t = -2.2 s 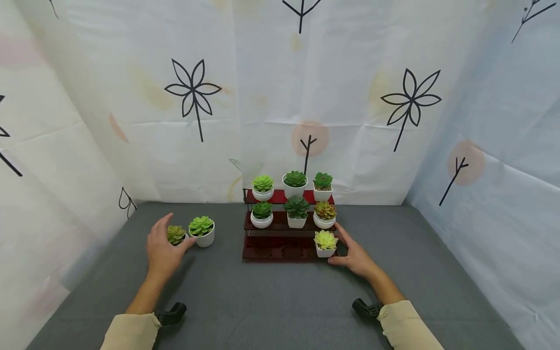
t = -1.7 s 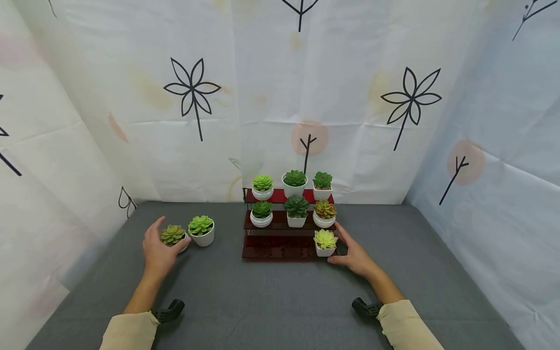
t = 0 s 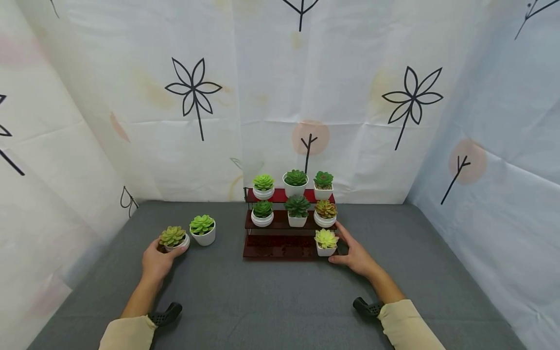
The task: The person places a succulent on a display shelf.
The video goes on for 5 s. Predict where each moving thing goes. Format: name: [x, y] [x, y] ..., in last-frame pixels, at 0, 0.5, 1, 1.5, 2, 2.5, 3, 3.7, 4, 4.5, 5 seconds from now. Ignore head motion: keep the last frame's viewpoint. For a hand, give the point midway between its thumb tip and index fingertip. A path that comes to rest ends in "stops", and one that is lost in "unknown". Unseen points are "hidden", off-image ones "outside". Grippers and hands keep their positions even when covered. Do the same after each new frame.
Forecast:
olive-green succulent in a ribbed white pot: [175, 240] [179, 244] [191, 249] [208, 249] [223, 247] [243, 244] [255, 243] [271, 242] [280, 242] [290, 242] [294, 241]
left hand: [171, 245] [174, 250] [187, 254] [204, 253] [220, 250] [240, 248] [252, 246] [268, 246] [277, 246] [285, 247] [288, 246]

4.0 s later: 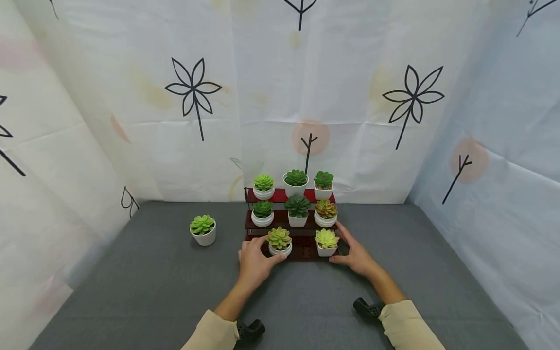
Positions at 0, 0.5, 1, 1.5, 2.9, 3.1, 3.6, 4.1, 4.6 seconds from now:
olive-green succulent in a ribbed white pot: [280, 242] [291, 242] stops
left hand: [277, 246] [285, 247] [288, 246] [288, 246] [212, 221] [204, 222] [197, 227] stops

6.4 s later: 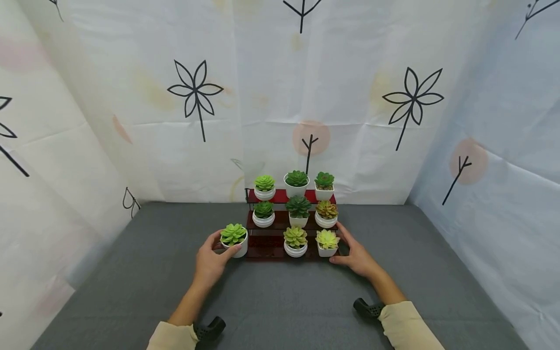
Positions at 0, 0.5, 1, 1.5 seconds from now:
bright green succulent in a round white pot: [235, 239] [242, 241] [250, 243] [259, 243]
left hand: [229, 238] [238, 240] [246, 241] [255, 242]

